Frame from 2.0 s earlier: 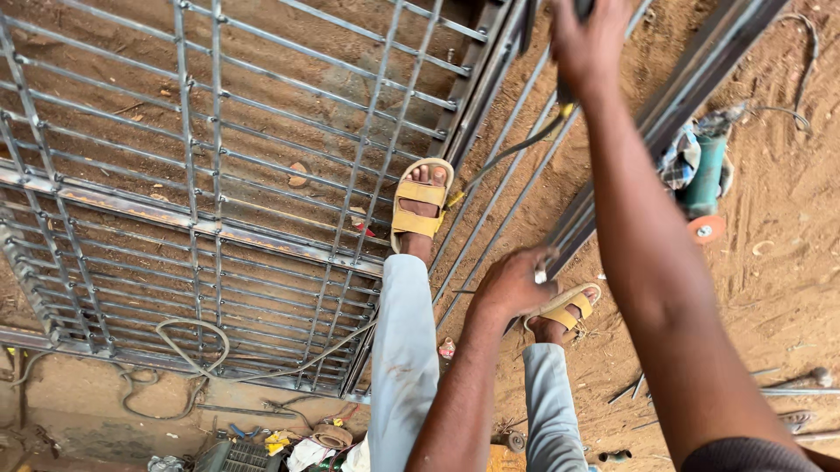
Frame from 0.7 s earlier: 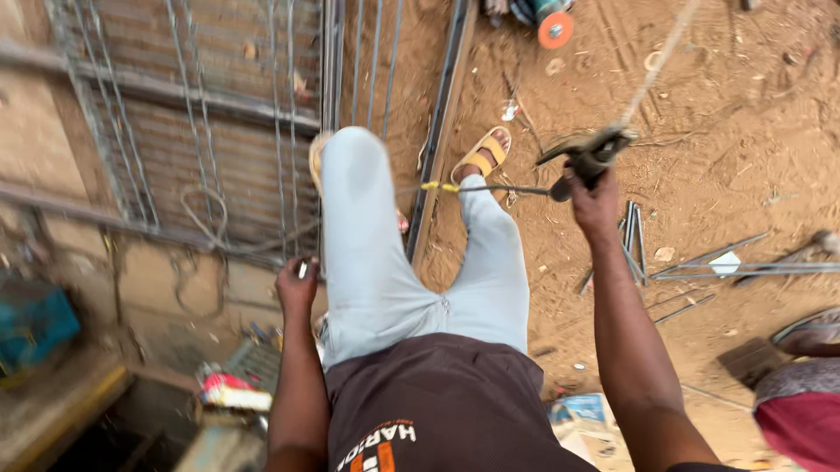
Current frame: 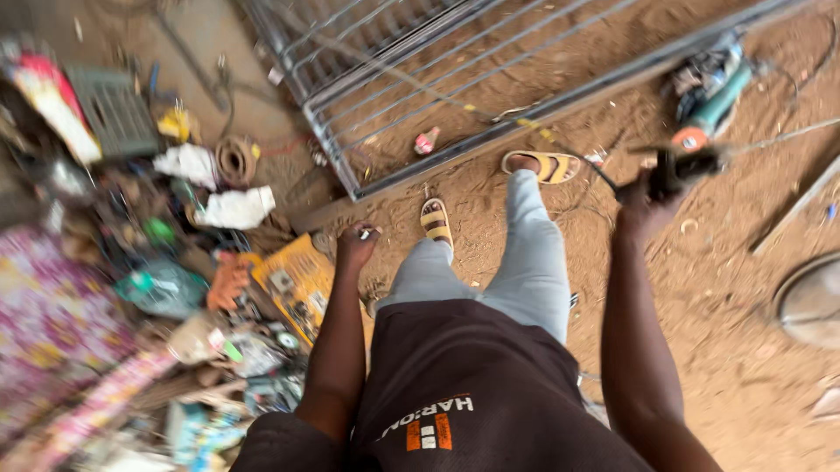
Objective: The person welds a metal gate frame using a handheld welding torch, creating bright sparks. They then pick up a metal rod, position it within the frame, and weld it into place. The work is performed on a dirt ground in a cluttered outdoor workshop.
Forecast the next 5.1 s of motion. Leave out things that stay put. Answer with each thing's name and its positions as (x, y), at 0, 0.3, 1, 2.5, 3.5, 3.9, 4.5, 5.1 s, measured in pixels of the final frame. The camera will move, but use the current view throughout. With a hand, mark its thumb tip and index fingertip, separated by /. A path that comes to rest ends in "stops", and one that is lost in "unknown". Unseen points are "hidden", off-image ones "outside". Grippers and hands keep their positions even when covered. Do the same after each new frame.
black welding electrode holder: (672, 174) (391, 206) (508, 234) (477, 358) hidden hidden (494, 201) (494, 201)
small tape measure: (365, 235) hidden hidden (267, 342) (219, 356) (245, 315) (302, 298) hidden
left hand: (384, 225)/(374, 221) (362, 302)/(359, 299) (365, 340)/(367, 337) (277, 340)/(275, 335) (234, 355)/(235, 348) (260, 316)/(263, 310) (315, 305)/(310, 300) (426, 316)/(421, 309)
right hand: (647, 161)/(676, 147) (350, 264)/(357, 247) (442, 286)/(451, 273) (459, 355)/(463, 357) (452, 260)/(466, 249) (410, 347)/(417, 345) (464, 423)/(470, 416) (552, 384)/(547, 383)

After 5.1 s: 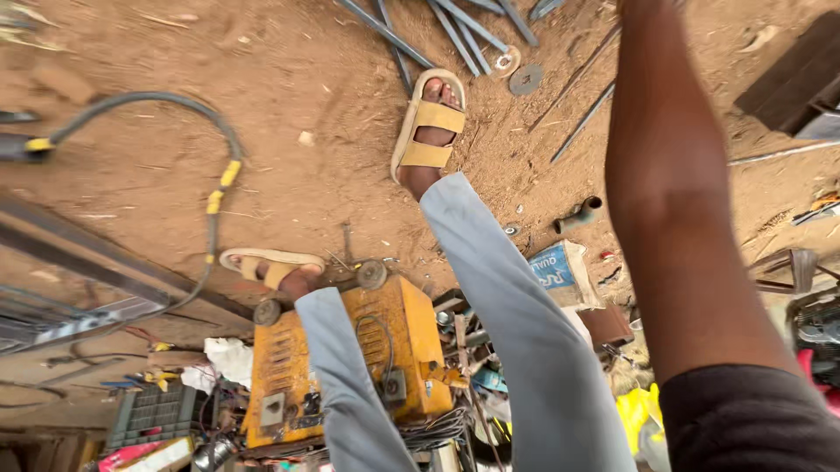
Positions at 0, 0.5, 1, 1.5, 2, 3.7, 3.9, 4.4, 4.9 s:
long thin metal rod: hidden outside (679, 84) (590, 140) (589, 182) outside outside outside outside
left hand: (320, 272)/(311, 270) (301, 274)/(289, 263) outside/(342, 453) (404, 443)/(369, 425) outside outside outside outside (1, 314)/outside
right hand: outside outside (431, 288)/(383, 307) outside (668, 252)/(593, 294) outside outside outside outside

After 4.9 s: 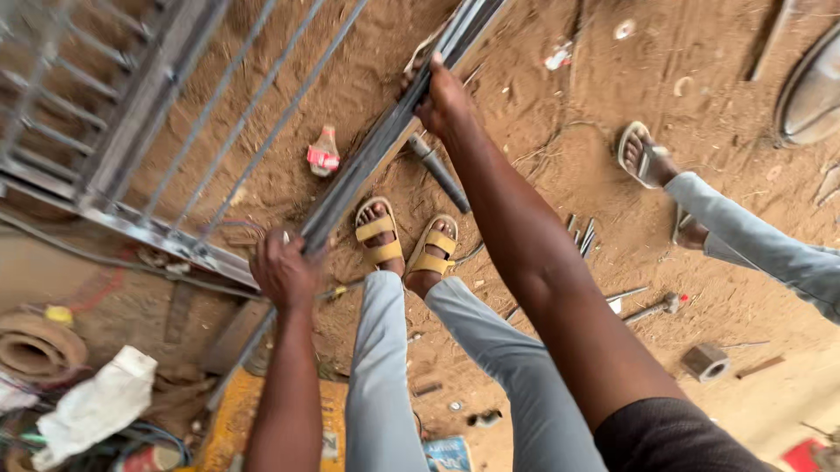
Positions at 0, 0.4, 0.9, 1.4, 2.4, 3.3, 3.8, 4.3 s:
small tape measure: (285, 239) (282, 242) (281, 203) (287, 181) (280, 179) (355, 235) (402, 270) hidden
long thin metal rod: (387, 131) (387, 155) (387, 147) (379, 134) (368, 134) (379, 151) (361, 170) (374, 155)
long thin metal rod: (390, 134) (385, 154) (374, 138) (366, 126) (279, 178) (279, 178) (279, 178) (321, 130)
left hand: (331, 246)/(303, 242) (323, 246)/(295, 240) (325, 209)/(298, 205) (337, 187)/(302, 186) (316, 177)/(296, 171) (317, 204)/(308, 195) (415, 257)/(404, 247) (450, 250)/(434, 234)
right hand: (435, 36)/(409, 48) (426, 60)/(402, 70) (430, 21)/(403, 29) (425, 1)/(405, 14) (410, 0)/(399, 11) (396, 42)/(389, 58) (423, 31)/(414, 46) outside/(383, 14)

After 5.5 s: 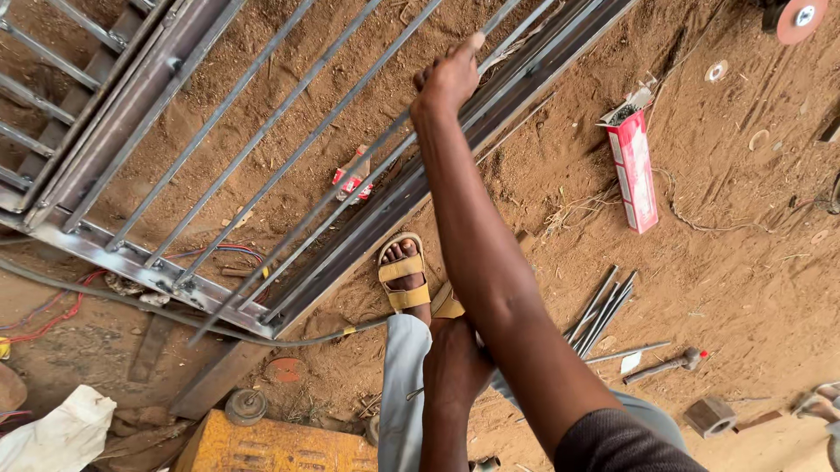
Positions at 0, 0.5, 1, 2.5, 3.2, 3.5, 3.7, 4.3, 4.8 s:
small tape measure: hidden hidden hidden (348, 371) (301, 306) (303, 298) (304, 301) (300, 308) (299, 309)
long thin metal rod: (387, 135) (331, 177) (279, 215) hidden (289, 188) (284, 192) (286, 202) (281, 223) (278, 229)
left hand: (499, 335)/(488, 328) (513, 321)/(487, 297) (524, 313)/(492, 315) (344, 360)/(340, 359) (284, 299)/(284, 300) (284, 291)/(286, 293) (281, 295)/(283, 296) (276, 301)/(282, 300) (277, 302)/(281, 302)

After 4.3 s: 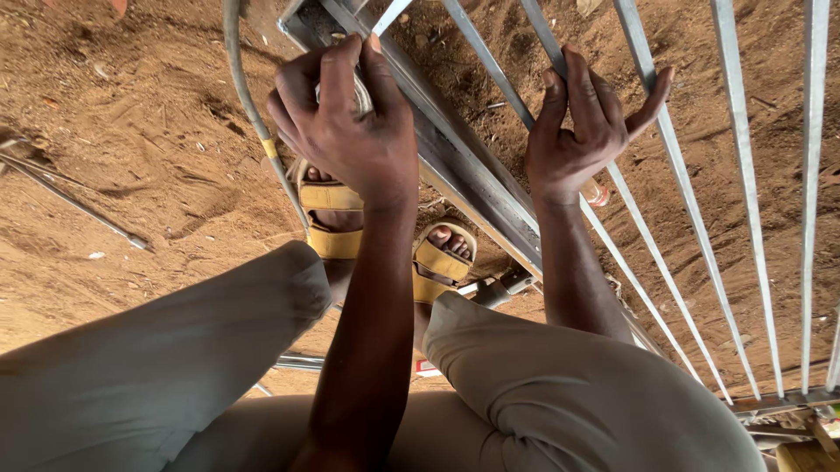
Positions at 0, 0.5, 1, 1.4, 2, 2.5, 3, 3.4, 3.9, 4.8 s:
small tape measure: (354, 94) (358, 99) (360, 95) (360, 95) (338, 99) (305, 123) (311, 117) (315, 125) (320, 130) (302, 130)
long thin metal rod: (492, 68) (492, 68) (492, 68) (492, 68) (492, 68) (527, 106) (528, 111) (526, 114) (518, 114) (506, 117)
long thin metal rod: (597, 138) (594, 134) (594, 133) (595, 136) (601, 150) (580, 165) stops
left hand: (371, 38)/(363, 45) (372, 42)/(363, 47) (376, 42)/(367, 45) (375, 38)/(366, 42) (353, 44)/(342, 44) (312, 78)/(305, 82) (322, 71)/(311, 72) (325, 80)/(313, 71) (329, 81)/(320, 80) (311, 79)/(298, 78)
right hand: (562, 66)/(562, 52) (566, 72)/(568, 55) (568, 68)/(569, 51) (568, 69)/(569, 51) (562, 67)/(588, 41) (535, 96)/(546, 76) (534, 98)/(547, 78) (530, 102)/(542, 83) (528, 106)/(535, 87) (518, 106)/(534, 75)

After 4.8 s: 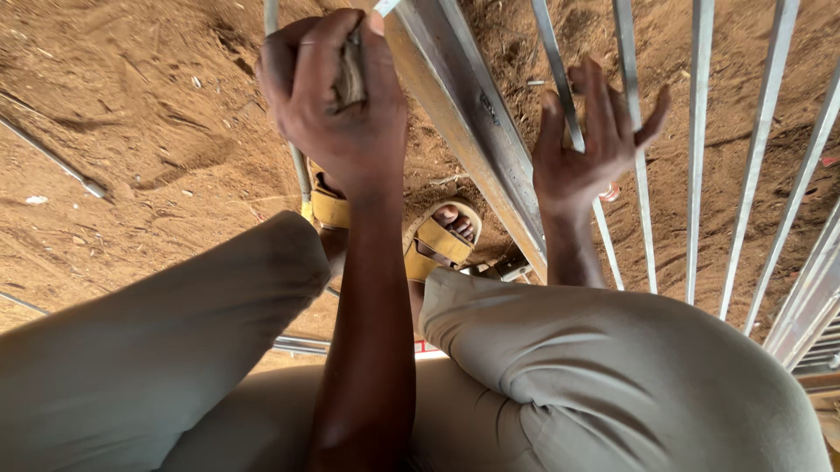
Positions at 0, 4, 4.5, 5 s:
long thin metal rod: (564, 92) (582, 147) (582, 147) (598, 187)
left hand: (369, 15)/(357, 10) (565, 18)/(569, 47) (562, 18)/(567, 47) (620, 4)/outside

